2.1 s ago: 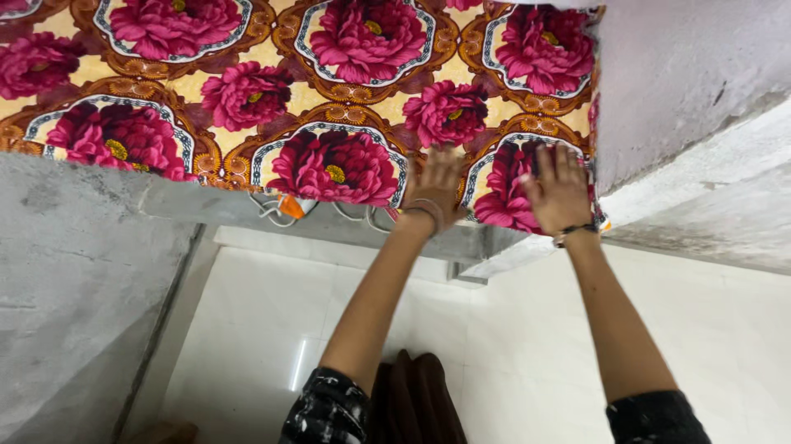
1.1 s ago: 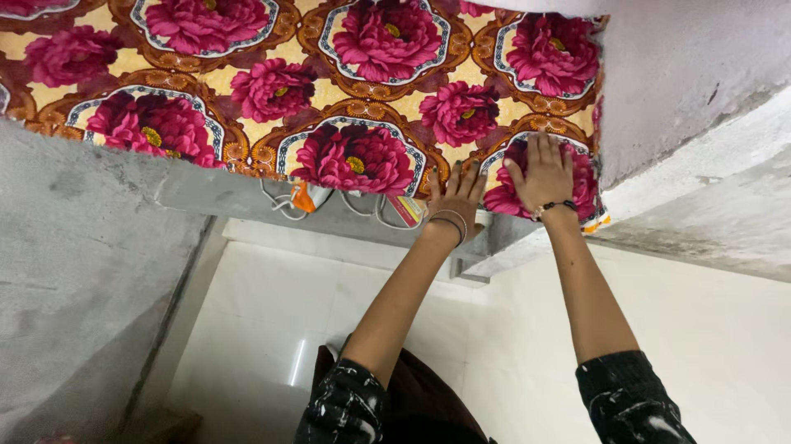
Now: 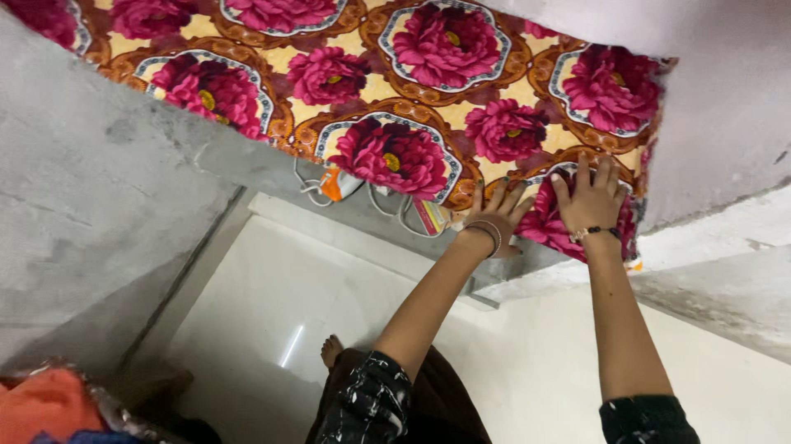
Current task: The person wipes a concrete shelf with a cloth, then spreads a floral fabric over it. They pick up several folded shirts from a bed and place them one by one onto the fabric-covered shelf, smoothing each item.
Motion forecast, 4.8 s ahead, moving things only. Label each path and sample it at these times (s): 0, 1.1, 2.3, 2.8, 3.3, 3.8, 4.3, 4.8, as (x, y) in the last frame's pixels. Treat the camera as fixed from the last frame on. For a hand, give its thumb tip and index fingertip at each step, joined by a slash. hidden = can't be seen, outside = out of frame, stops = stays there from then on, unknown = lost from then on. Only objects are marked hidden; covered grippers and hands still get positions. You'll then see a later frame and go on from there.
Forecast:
left hand: (518, 252)/(529, 192) (211, 102)/(182, 67) (203, 138)/(174, 98) (209, 219)/(167, 191) (175, 361)/(121, 353) outside outside outside
right hand: (553, 182)/(580, 158) (216, 127)/(207, 89) (213, 143)/(196, 97) (212, 220)/(177, 187) (174, 359)/(128, 348) outside outside outside

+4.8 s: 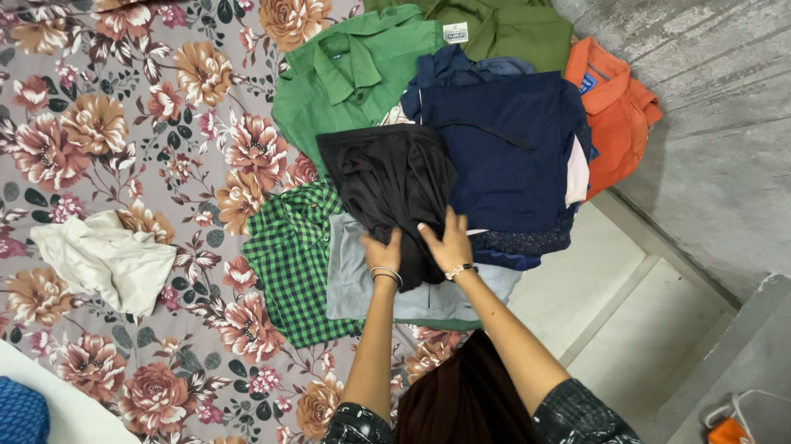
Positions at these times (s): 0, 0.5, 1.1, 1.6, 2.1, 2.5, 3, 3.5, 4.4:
black folded garment: (393, 191) (430, 225) (728, 360) outside outside hidden outside outside outside
left hand: (398, 229)/(369, 231) (441, 257)/(426, 242) (682, 368)/(667, 328) outside outside unknown
right hand: (422, 228)/(451, 205) (458, 253)/(463, 236) (685, 363)/(679, 342) outside outside unknown

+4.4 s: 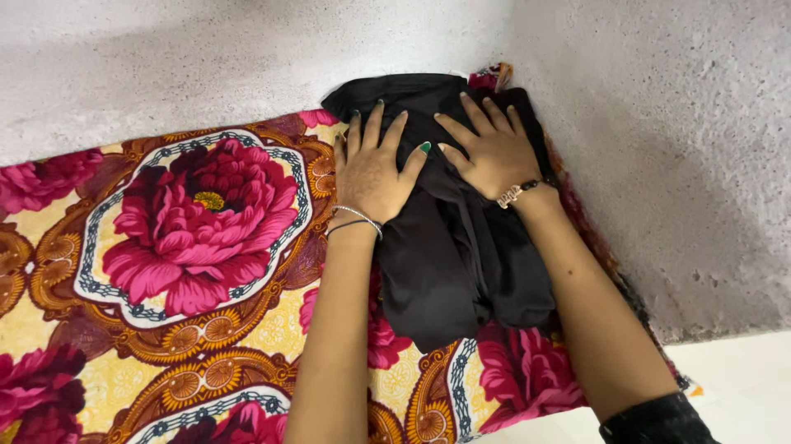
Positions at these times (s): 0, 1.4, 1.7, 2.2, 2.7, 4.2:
left hand: (426, 152)/(403, 112) outside/(461, 375) outside outside unknown
right hand: (441, 148)/(441, 112) (517, 434)/(518, 358) outside outside outside outside

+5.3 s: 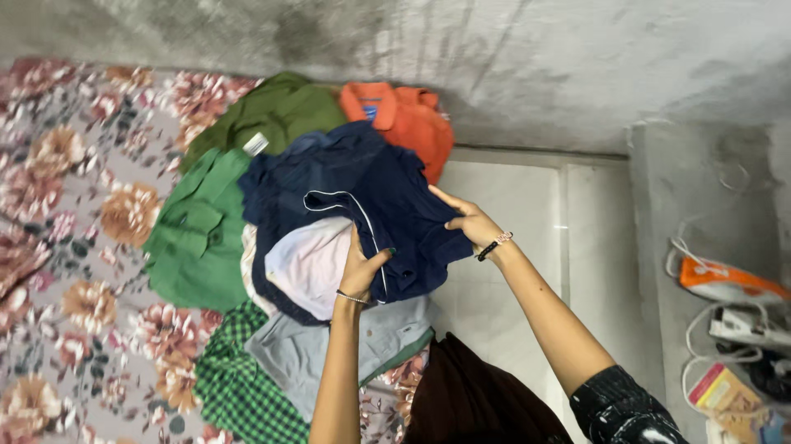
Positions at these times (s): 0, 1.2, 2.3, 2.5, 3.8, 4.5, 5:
navy folded garment with white piping: (402, 224) outside outside outside outside outside outside
left hand: (390, 255)/(368, 210) outside outside outside outside outside outside
right hand: (449, 233)/(430, 191) outside outside outside outside outside outside

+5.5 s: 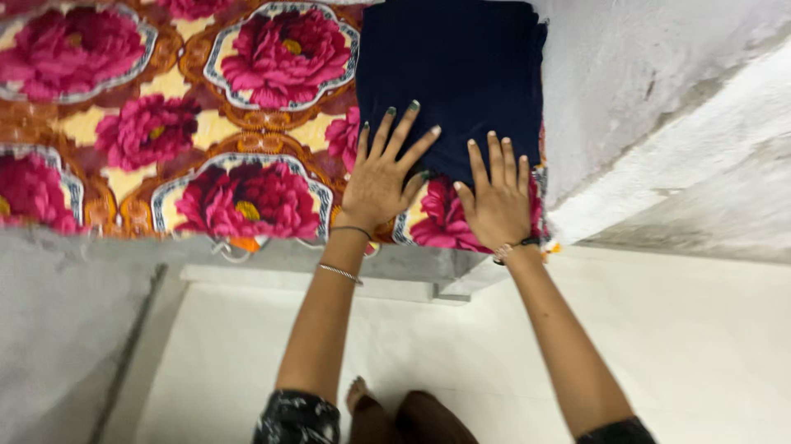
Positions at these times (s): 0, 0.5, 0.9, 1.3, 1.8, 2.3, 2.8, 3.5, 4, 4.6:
left hand: (426, 178)/(432, 129) (404, 306)/(396, 258) (295, 420)/(261, 391) outside outside outside outside outside outside outside
right hand: (457, 181)/(474, 138) (430, 275)/(438, 230) (304, 395)/(277, 363) outside outside outside outside outside outside outside

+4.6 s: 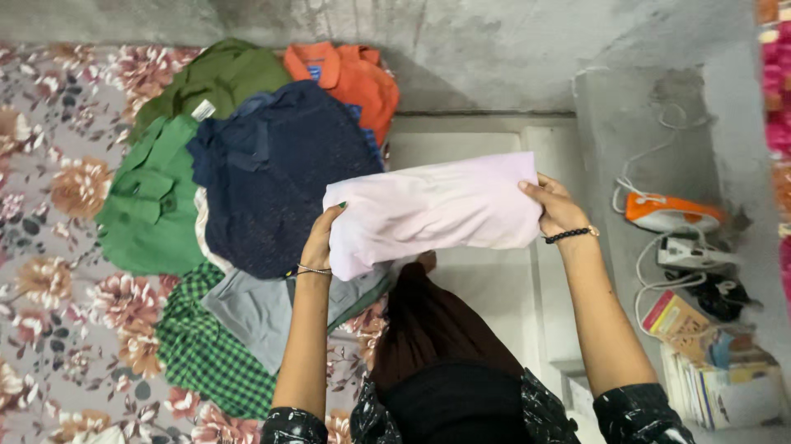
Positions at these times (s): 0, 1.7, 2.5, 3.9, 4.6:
pale pink folded garment: (433, 210) outside outside outside outside
left hand: (342, 208)/(355, 203) outside outside outside outside
right hand: (521, 184)/(513, 175) outside outside outside outside

